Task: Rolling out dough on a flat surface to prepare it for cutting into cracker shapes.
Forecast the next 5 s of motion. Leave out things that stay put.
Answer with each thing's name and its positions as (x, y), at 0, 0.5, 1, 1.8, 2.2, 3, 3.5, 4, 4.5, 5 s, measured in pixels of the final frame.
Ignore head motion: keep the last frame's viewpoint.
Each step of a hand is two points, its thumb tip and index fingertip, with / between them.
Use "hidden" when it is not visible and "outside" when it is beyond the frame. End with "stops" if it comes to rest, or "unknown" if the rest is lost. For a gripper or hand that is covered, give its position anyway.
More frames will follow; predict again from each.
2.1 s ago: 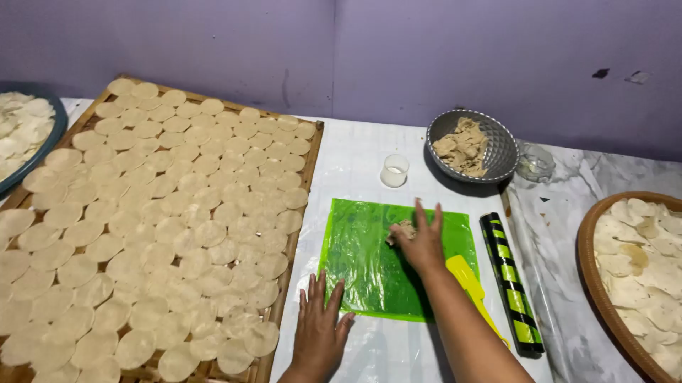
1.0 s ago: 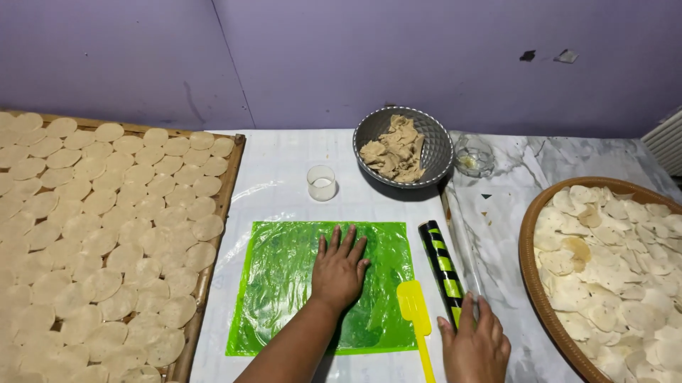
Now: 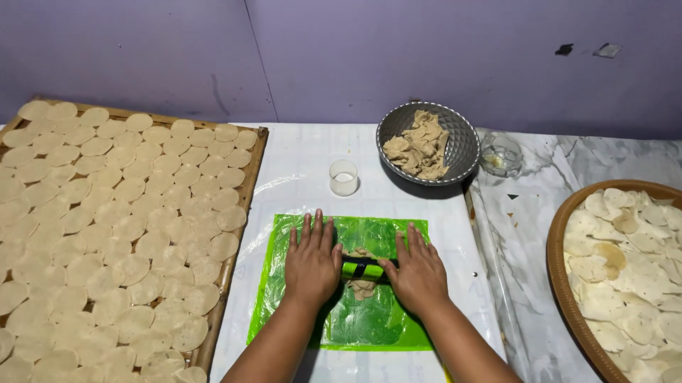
green and black striped rolling pin: (362, 269) (358, 261) (358, 281) (401, 240) (359, 279) (358, 252) (355, 266) (359, 307) (355, 276) (355, 259)
piece of beige dough: (361, 279) (361, 279) (361, 279) (362, 263) (358, 267) stops
left hand: (340, 244)/(331, 221) (334, 228)/(323, 210) (335, 282)/(321, 252) (353, 266)/(346, 246) (329, 263)/(320, 237) (326, 211)/(316, 197) (323, 236)/(318, 214) (331, 303)/(317, 273) (327, 247)/(317, 229) (326, 228)/(317, 208)
right hand: (381, 256)/(399, 238) (375, 231)/(391, 213) (375, 291)/(394, 250) (423, 277)/(435, 244) (388, 294)/(387, 258) (374, 219)/(380, 205) (372, 239)/(384, 222) (380, 308)/(397, 269) (370, 246)/(384, 226) (363, 230)/(365, 219)

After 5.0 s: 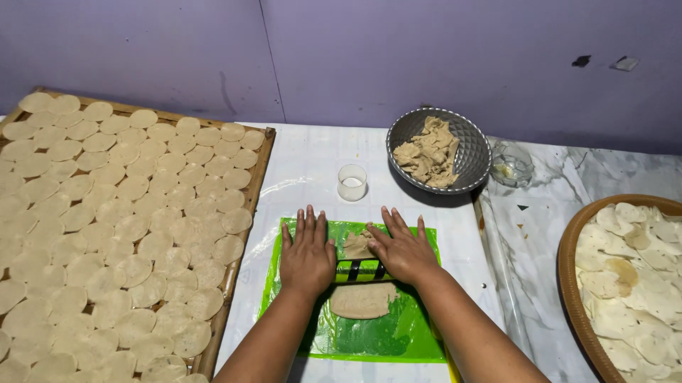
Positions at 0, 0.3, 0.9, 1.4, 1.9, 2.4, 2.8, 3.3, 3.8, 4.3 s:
green and black striped rolling pin: (359, 270) (359, 292) (364, 276) (361, 265) (362, 261) (355, 291) (363, 285) (356, 312) (358, 272) (355, 314)
left hand: (331, 236)/(322, 214) (343, 296)/(326, 264) (336, 291)/(339, 257) (336, 233)/(330, 217) (335, 228)/(329, 207) (326, 281)/(321, 258) (331, 252)/(316, 225) (321, 314)/(313, 283) (330, 235)/(320, 213) (323, 311)/(318, 285)
right hand: (368, 239)/(370, 227) (372, 282)/(367, 256) (389, 293)/(397, 255) (378, 239)/(385, 223) (379, 230)/(390, 215) (373, 286)/(388, 258) (386, 248)/(397, 231) (380, 315)/(402, 278) (375, 235)/(390, 213) (373, 315)/(390, 281)

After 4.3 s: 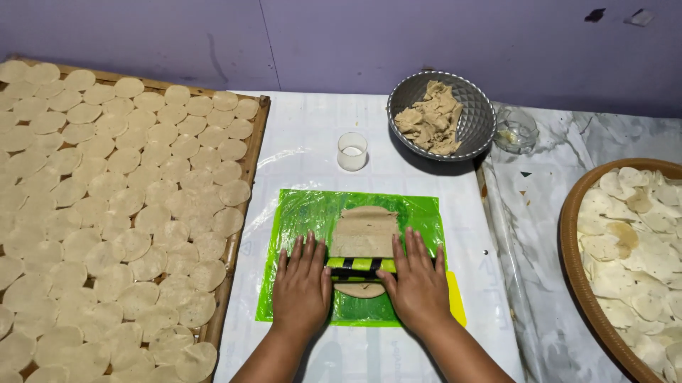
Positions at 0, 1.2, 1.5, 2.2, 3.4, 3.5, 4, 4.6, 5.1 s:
green and black striped rolling pin: (360, 269) (367, 339) (370, 285) (365, 214) (363, 214) (362, 209) (363, 190) (372, 229) (365, 206)
left hand: (328, 267)/(323, 243) (324, 355)/(330, 321) (320, 294)/(329, 267) (334, 175)/(323, 157) (336, 197)/(326, 183) (334, 186)/(324, 170) (323, 165)/(313, 142) (339, 227)/(338, 207) (332, 180)/(323, 161)
right hand: (378, 270)/(394, 238) (401, 353)/(399, 314) (415, 304)/(411, 277) (384, 172)/(396, 162) (382, 199)/(394, 188) (383, 186)/(388, 174) (385, 162)/(395, 167) (401, 246)/(397, 218) (393, 184)/(400, 170)

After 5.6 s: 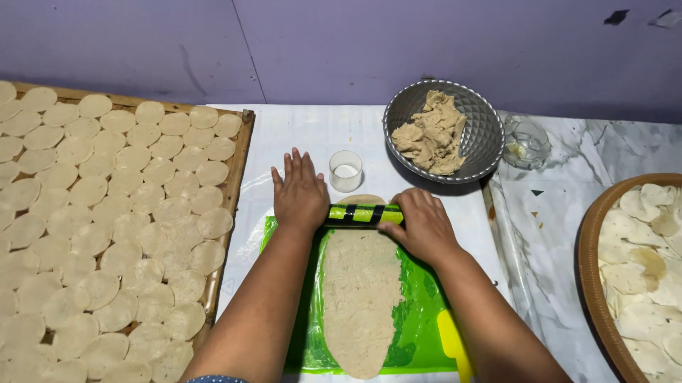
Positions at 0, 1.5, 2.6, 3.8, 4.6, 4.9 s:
green and black striped rolling pin: (360, 215) (362, 342) outside outside outside outside
yellow plastic spatula: (457, 352) (457, 352) (473, 381) outside (374, 220) (441, 231)
left hand: (318, 176)/(305, 157) (326, 295)/(304, 262) outside outside outside outside
right hand: (382, 227)/(395, 206) (383, 291)/(396, 259) outside/(483, 374) outside (365, 227)/(368, 221) (432, 231)/(431, 229)

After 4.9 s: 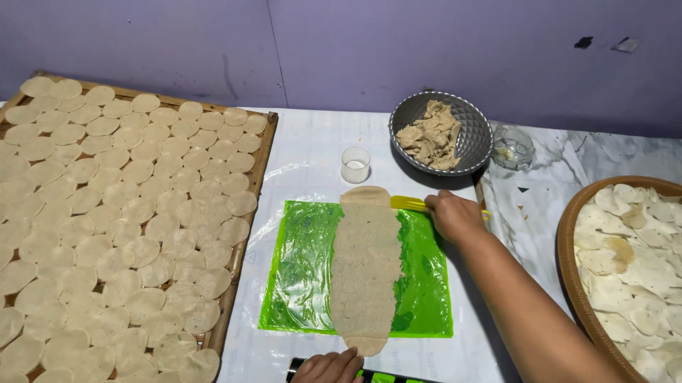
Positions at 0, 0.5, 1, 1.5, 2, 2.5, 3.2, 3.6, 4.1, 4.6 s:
green and black striped rolling pin: (373, 378) (370, 376) outside outside outside outside outside (337, 361) (343, 301) (345, 249)
yellow plastic spatula: (437, 209) (455, 235) stops
beige dough trimmings: (365, 195) (366, 194) (360, 200) (361, 333) (373, 338) (327, 286) (345, 279) (333, 292) hidden hidden
left hand: (363, 377)/(358, 358) (359, 372)/(358, 358) (362, 380)/(360, 363) outside outside outside outside/(316, 370) (318, 379)/(313, 339) (313, 298)/(308, 268) (317, 201)/(308, 186)
right hand: (430, 209)/(429, 208) (390, 195)/(392, 194) (374, 206)/(372, 198) (372, 357)/(366, 335) (385, 329)/(378, 338) (330, 296)/(335, 299) (342, 285)/(349, 266) outside/(349, 343) (347, 300)/(365, 264) (354, 198)/(371, 181)

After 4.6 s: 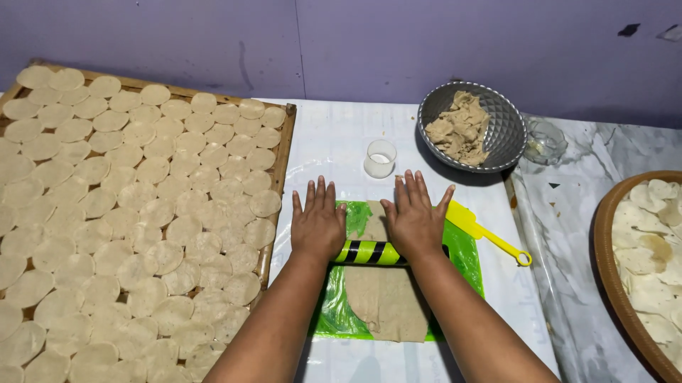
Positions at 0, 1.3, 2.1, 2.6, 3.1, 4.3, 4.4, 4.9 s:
green and black striped rolling pin: (373, 253) (368, 272) (370, 238) (370, 201) (380, 237) (371, 248) (371, 249) (378, 210)
left hand: (343, 203)/(331, 186) (341, 280)/(326, 247) (344, 246)/(336, 216) (345, 167)/(332, 155) (350, 203)/(338, 179) (337, 257)/(339, 227) (336, 258)/(338, 228) (351, 204)/(339, 184)
right hand: (382, 199)/(398, 180) (381, 274)/(406, 240) (372, 256)/(390, 224) (379, 178)/(391, 173) (402, 260)/(404, 228) (405, 266)/(404, 225) (405, 267)/(406, 229) (389, 213)/(409, 190)

